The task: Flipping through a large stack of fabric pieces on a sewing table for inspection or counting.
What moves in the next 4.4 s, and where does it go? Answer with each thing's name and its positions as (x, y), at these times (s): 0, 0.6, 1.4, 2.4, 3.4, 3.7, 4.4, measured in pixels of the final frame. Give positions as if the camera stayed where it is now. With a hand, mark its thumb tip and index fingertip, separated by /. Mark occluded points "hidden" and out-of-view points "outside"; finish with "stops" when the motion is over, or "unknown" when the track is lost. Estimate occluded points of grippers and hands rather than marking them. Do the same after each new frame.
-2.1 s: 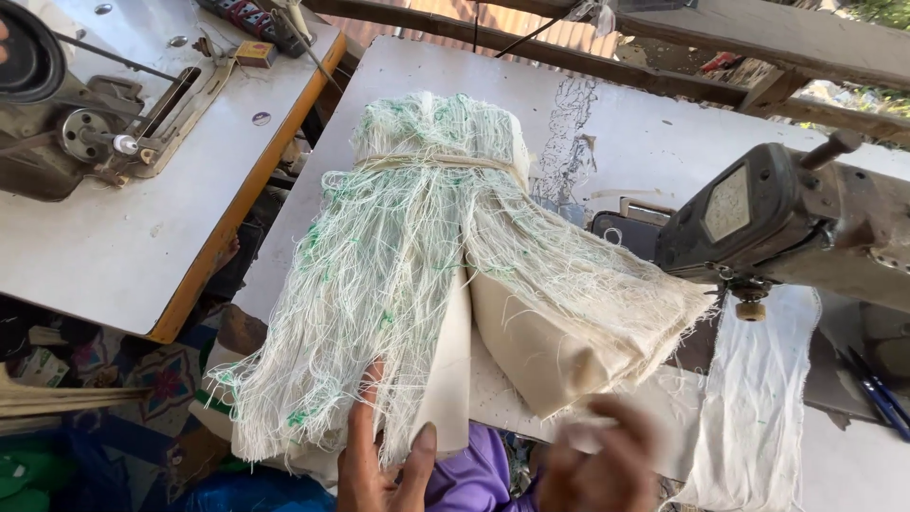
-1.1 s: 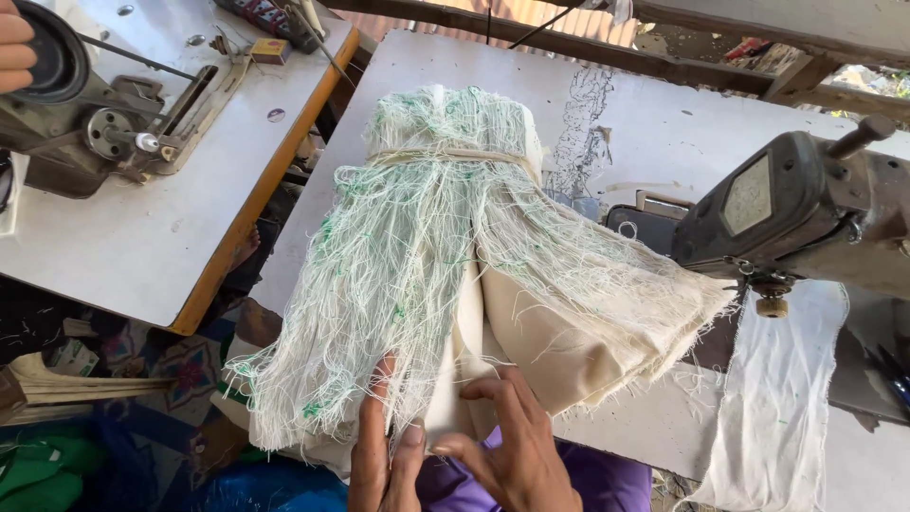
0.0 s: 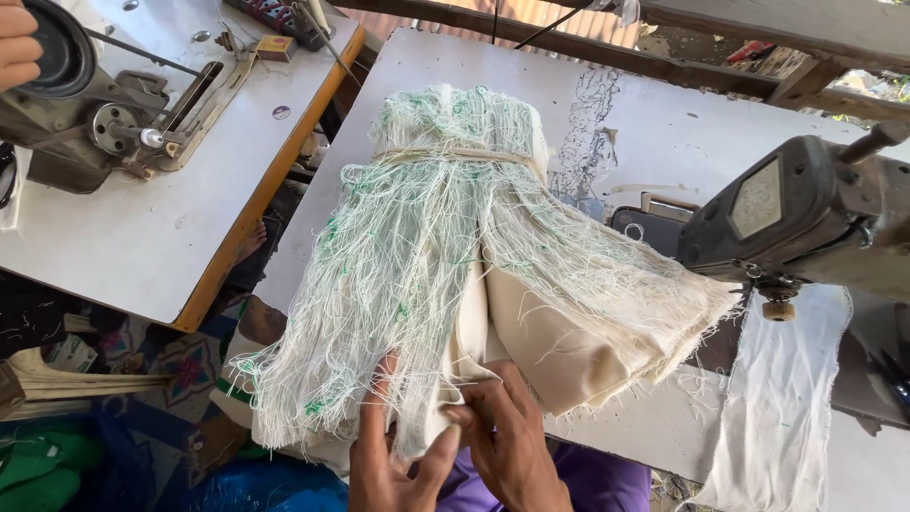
left hand: (440, 429)/(391, 358) (401, 434)/(381, 369) (428, 429)/(381, 359) (419, 418)/(390, 354) (433, 423)/(385, 362) stops
right hand: (454, 408)/(463, 402) (431, 437)/(464, 390) (489, 411)/(484, 382) (437, 464)/(472, 402) (514, 409)/(501, 375) (477, 416)/(506, 394) (497, 403)/(479, 379)

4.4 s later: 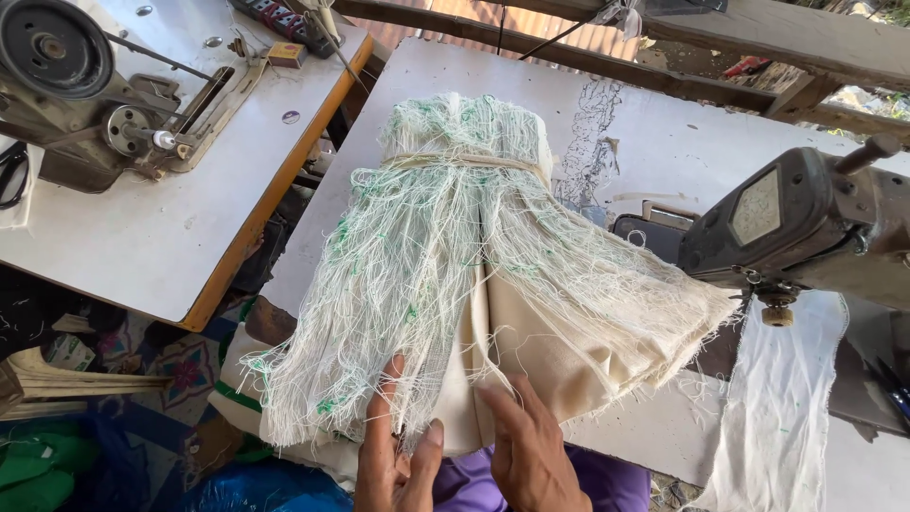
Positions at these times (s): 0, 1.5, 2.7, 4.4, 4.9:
right hand: (501, 406)/(484, 382) (429, 460)/(465, 395) (450, 430)/(478, 399) (477, 428)/(485, 393) unknown

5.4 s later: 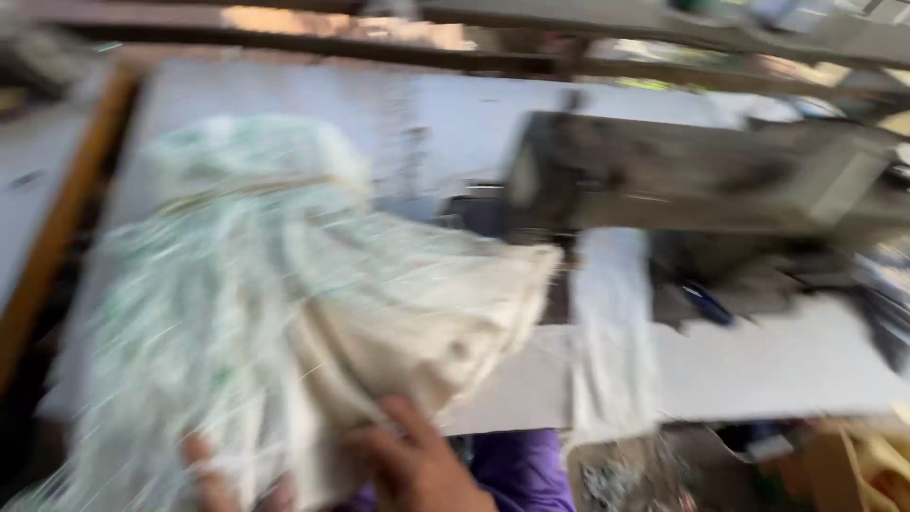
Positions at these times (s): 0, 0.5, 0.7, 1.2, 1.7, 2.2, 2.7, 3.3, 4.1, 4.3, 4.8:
tied bundle of cream fabric pieces with frayed green-white threads: (277, 313) (216, 334) (206, 335) (198, 343) (195, 338) (210, 339) (218, 339) (213, 340) (212, 337) (212, 335) (198, 340)
left hand: (280, 507)/(238, 459) outside/(128, 492) outside/(128, 489) outside/(134, 485) outside/(144, 479) outside/(153, 476) outside/(150, 482) outside/(157, 476) outside/(175, 472) stops
right hand: (360, 470)/(343, 442) (267, 511)/(298, 468) (273, 493)/(302, 479) (426, 385)/(437, 372) outside/(290, 473) (332, 457)/(315, 444) (316, 458)/(307, 445) (290, 478)/(304, 458) (320, 492)/(321, 473) (346, 474)/(341, 458) (404, 453)/(413, 400)

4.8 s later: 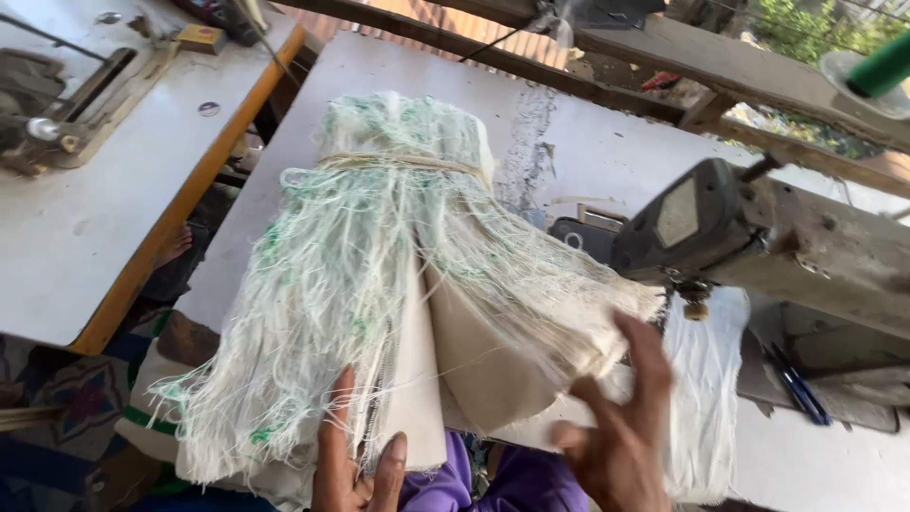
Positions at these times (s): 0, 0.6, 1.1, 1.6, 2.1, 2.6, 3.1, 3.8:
left hand: (398, 442)/(345, 378) (407, 451)/(354, 375) (391, 454)/(346, 376) (396, 453)/(342, 378) (376, 456)/(346, 378) (398, 440)/(346, 376) (395, 442)/(350, 378) (416, 448)/(368, 393)
right hand: (567, 442)/(559, 399) (415, 439)/(443, 409) (414, 445)/(442, 420) (434, 425)/(439, 408) (408, 457)/(436, 406) (543, 424)/(554, 417) (485, 415)/(491, 367) (468, 412)/(488, 387)

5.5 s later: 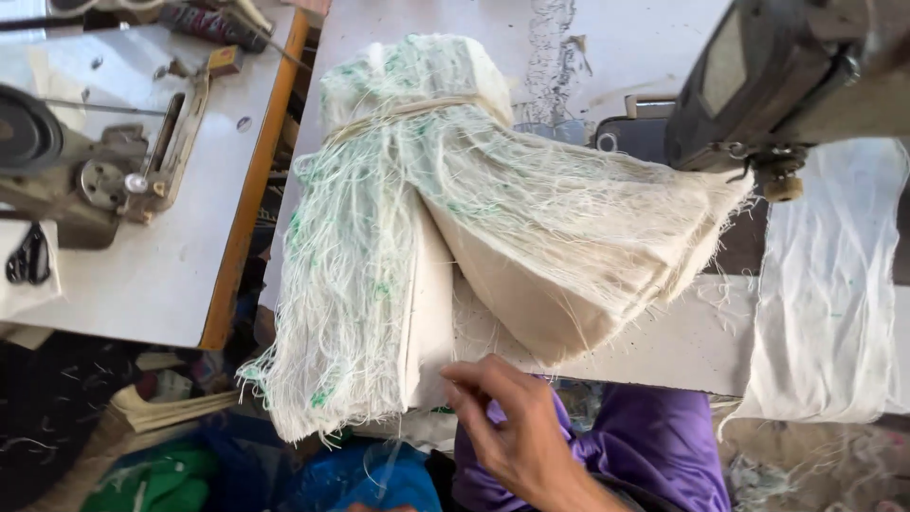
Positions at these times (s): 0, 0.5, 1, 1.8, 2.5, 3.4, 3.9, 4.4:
tied bundle of cream fabric pieces with frayed green-white threads: (441, 232) (445, 232) (447, 229) (447, 215) (432, 215) (415, 217) (415, 223) (412, 230)
right hand: (446, 392)/(440, 374) (420, 375)/(434, 376) (448, 377)/(462, 339) (432, 381)/(451, 383) (418, 368)/(432, 319) (464, 375)/(470, 328) (479, 354)/(466, 313) (464, 366)/(472, 339)

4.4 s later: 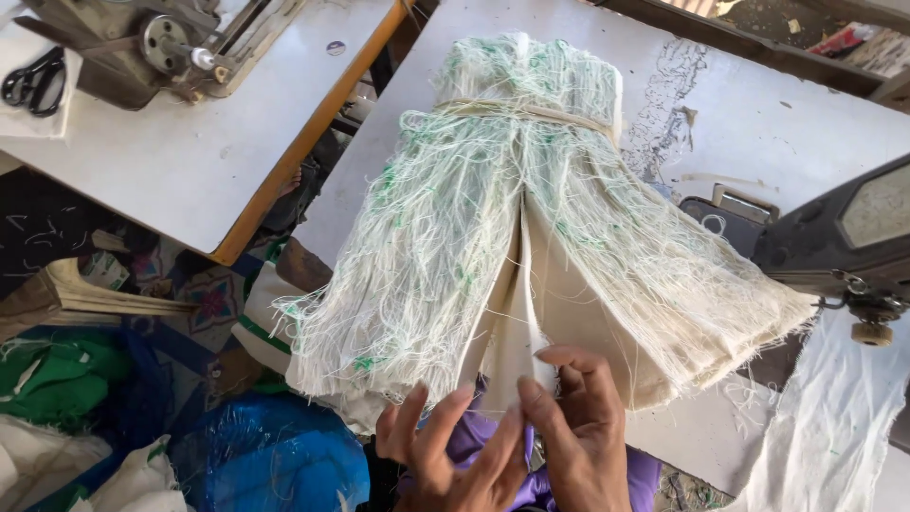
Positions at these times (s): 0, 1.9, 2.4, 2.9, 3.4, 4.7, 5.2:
tied bundle of cream fabric pieces with frayed green-white threads: (520, 235) (501, 232) (479, 250) (492, 239) (513, 231) (534, 230) (552, 231)
right hand: (525, 388)/(539, 363) (408, 408)/(464, 383) (417, 393)/(453, 386) (447, 397)/(490, 383) (514, 399)/(570, 368) (503, 370)/(529, 341) (552, 370)/(531, 348)

